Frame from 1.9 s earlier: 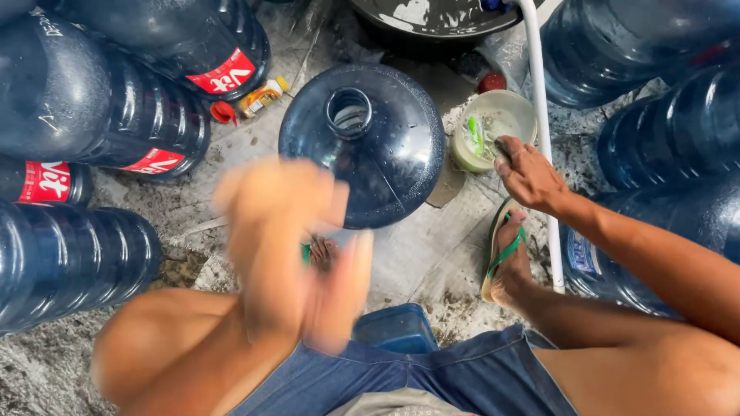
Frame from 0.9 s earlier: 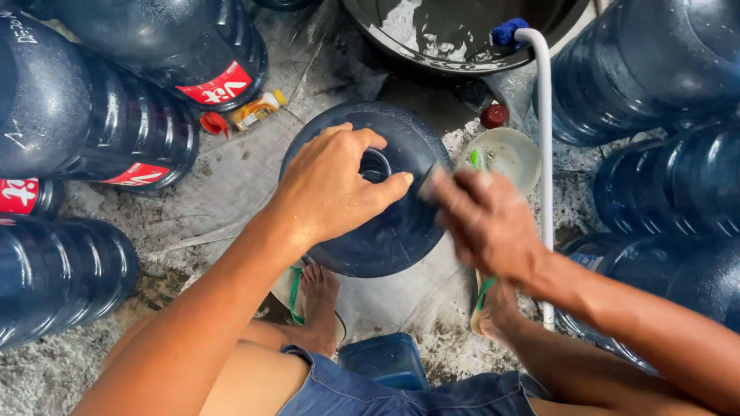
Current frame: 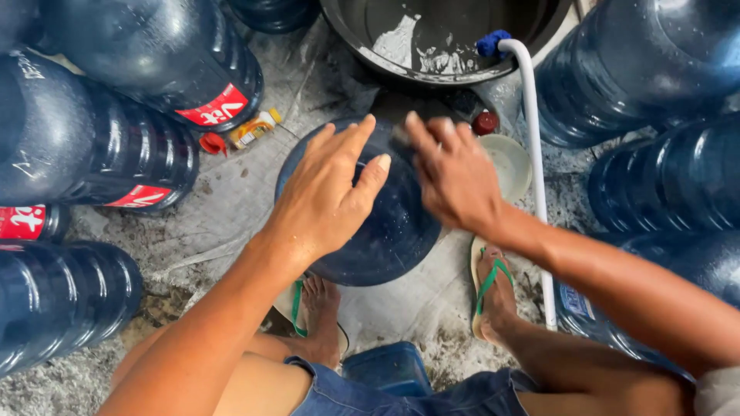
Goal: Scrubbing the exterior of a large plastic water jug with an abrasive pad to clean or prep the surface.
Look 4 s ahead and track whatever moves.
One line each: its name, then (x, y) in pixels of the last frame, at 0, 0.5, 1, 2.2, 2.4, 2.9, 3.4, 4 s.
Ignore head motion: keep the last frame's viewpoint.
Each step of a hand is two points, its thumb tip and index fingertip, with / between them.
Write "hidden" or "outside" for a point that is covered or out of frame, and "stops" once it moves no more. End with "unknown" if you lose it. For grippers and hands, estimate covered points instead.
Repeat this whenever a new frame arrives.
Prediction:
gray-brown abrasive pad: (404, 138) (387, 167) (416, 160) (366, 234) (349, 293) (404, 277) (450, 215) (431, 180)
right hand: (412, 163)/(406, 121) (403, 199)/(398, 148) (412, 194)/(418, 146) (375, 250)/(352, 244) (372, 297)/(350, 286) (418, 260)/(407, 264) (448, 237)/(452, 204) (448, 212)/(450, 171)

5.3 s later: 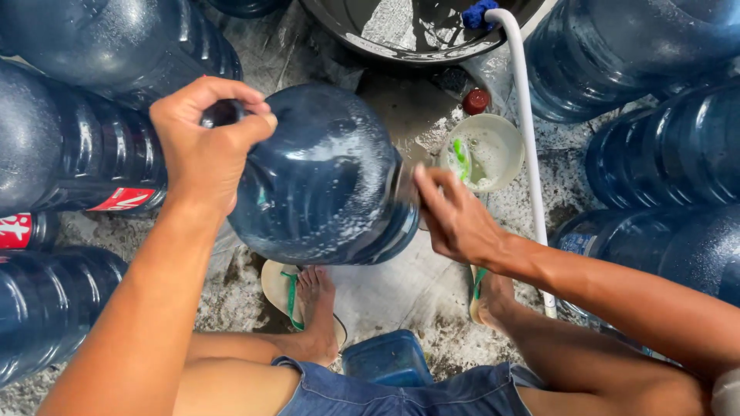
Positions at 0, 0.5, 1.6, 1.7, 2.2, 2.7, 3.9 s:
large blue plastic water jug: (321, 176) (328, 190) (337, 205) (343, 209) (348, 214) (343, 201) (339, 202)
gray-brown abrasive pad: (407, 184) (396, 157) (393, 150) (371, 182) (385, 126) (357, 185) (382, 227)
left hand: (280, 134)/(271, 114) (276, 143)/(259, 118) (318, 157)/(318, 146) (324, 160)/(324, 152) (329, 162)/(332, 156) (311, 137)/(309, 128) (297, 137)/(272, 115)
right hand: (424, 213)/(415, 178) (419, 198)/(412, 156) (408, 197)/(395, 157) (394, 214)/(379, 169) (386, 176)/(378, 137) (390, 220)/(369, 171) (421, 235)/(404, 199)

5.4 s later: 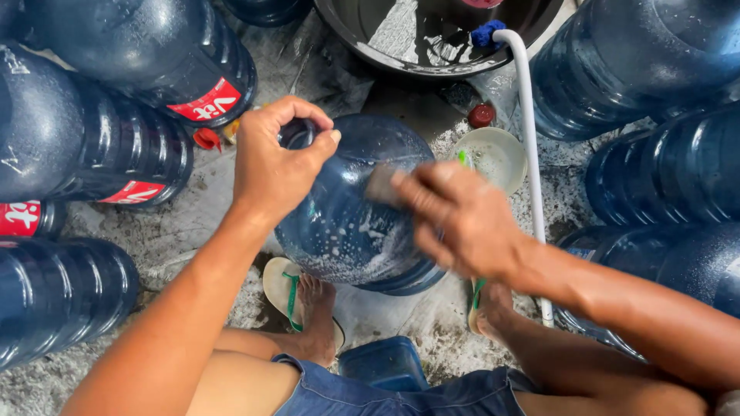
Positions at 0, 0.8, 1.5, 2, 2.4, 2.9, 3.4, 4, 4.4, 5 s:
large blue plastic water jug: (355, 202) (347, 191) (354, 204) (355, 201) (363, 201) (368, 206) (343, 208) (347, 208) (342, 214) (349, 203)
gray-brown abrasive pad: (385, 185) (425, 167) (371, 182) (392, 172) (368, 156) (389, 178) (406, 196) (433, 181) (430, 171) (358, 224)
left hand: (335, 134)/(329, 128) (294, 113)/(298, 105) (325, 132)/(332, 130) (320, 129)/(332, 129) (345, 112)/(341, 120) (357, 115)/(348, 116) (306, 128)/(306, 118) (305, 137)/(304, 133) (314, 145)/(315, 127) (337, 177)/(322, 141)
right hand: (422, 220)/(398, 177) (433, 212)/(429, 184) (405, 210)/(384, 170) (417, 207)/(400, 166) (376, 197)/(378, 148) (361, 178)/(363, 127) (435, 218)/(422, 180) (441, 219)/(433, 186) (437, 215)/(433, 185) (405, 243)/(369, 209)

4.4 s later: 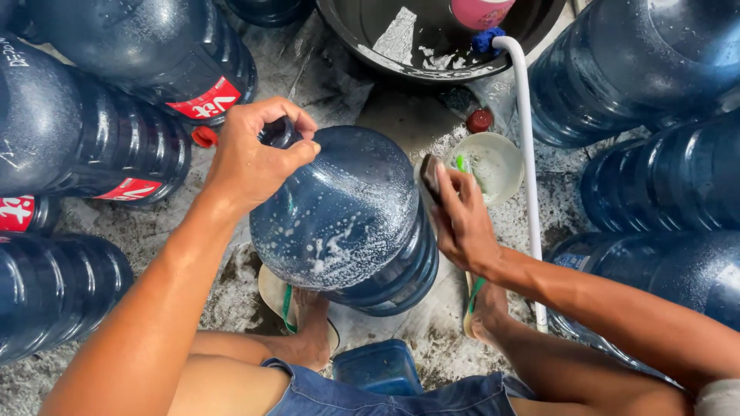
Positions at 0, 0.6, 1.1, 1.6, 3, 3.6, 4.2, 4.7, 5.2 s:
large blue plastic water jug: (341, 215) (348, 205) (347, 206) (350, 213) (361, 210) (363, 208) (366, 216) (361, 208) (350, 207)
gray-brown abrasive pad: (429, 174) (357, 225) (414, 187) (370, 244) (403, 174) (420, 175) (385, 240) (414, 231) (430, 213)
left hand: (314, 146)/(315, 128) (336, 178)/(322, 142) (324, 165)/(333, 155) (336, 158)/(339, 162) (324, 144)/(331, 134) (342, 143)/(345, 135) (353, 159)/(358, 151) (342, 149)/(348, 139) (326, 147)/(333, 136)
right hand: (435, 218)/(432, 189) (402, 246)/(368, 211) (430, 232)/(411, 186) (407, 259)/(381, 212) (417, 218)/(411, 164) (432, 218)/(428, 176) (426, 251)/(404, 210) (439, 234)/(452, 212) (434, 239)/(439, 220)

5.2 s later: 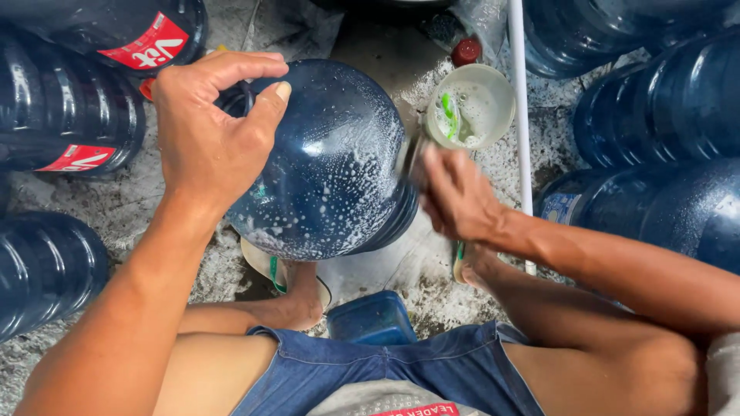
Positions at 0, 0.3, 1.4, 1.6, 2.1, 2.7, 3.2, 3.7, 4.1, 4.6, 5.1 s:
large blue plastic water jug: (318, 159) (311, 154) (319, 179) (327, 191) (326, 195) (324, 172) (315, 155) (305, 155) (309, 139) (308, 147) (295, 162)
gray-brown abrasive pad: (413, 159) (408, 157) (355, 102) (333, 121) (377, 101) (347, 159) (362, 105) (387, 123) (394, 116) (336, 170) (387, 187)
left hand: (280, 87)/(288, 73) (258, 76)/(269, 58) (323, 111)/(321, 74) (338, 134)/(339, 90) (360, 147)/(358, 101) (322, 93)/(321, 71) (275, 62)/(279, 47) (224, 71)/(192, 61) (248, 78)/(215, 55) (244, 77)/(231, 73) (237, 102)/(218, 94)
right hand: (418, 188)/(423, 167) (407, 180)/(416, 152) (360, 143)/(360, 82) (353, 152)/(342, 97) (382, 137)/(378, 81) (352, 201)/(365, 131) (366, 149)/(371, 74) (392, 174)/(387, 128) (404, 166)/(403, 118) (381, 203)/(349, 168) (409, 196)/(395, 160)

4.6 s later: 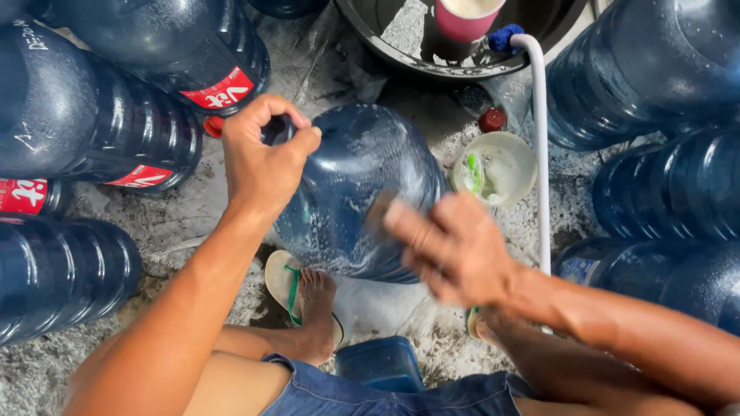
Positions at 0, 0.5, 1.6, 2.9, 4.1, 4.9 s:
large blue plastic water jug: (356, 192) (343, 204) (346, 211) (363, 233) (381, 256) (369, 242)
gray-brown abrasive pad: (382, 215) (417, 235) (368, 237) (426, 166) (403, 156) (401, 191)
left hand: (313, 131)/(305, 127) (304, 150)/(292, 142) (315, 165)/(308, 158) (357, 205)/(348, 194) (386, 241)/(391, 240) (378, 211)/(376, 205)
right hand: (417, 248)/(393, 215) (437, 245)/(428, 211) (413, 248)/(384, 208) (415, 202)/(425, 163) (418, 191)/(405, 151) (411, 230)/(412, 175)

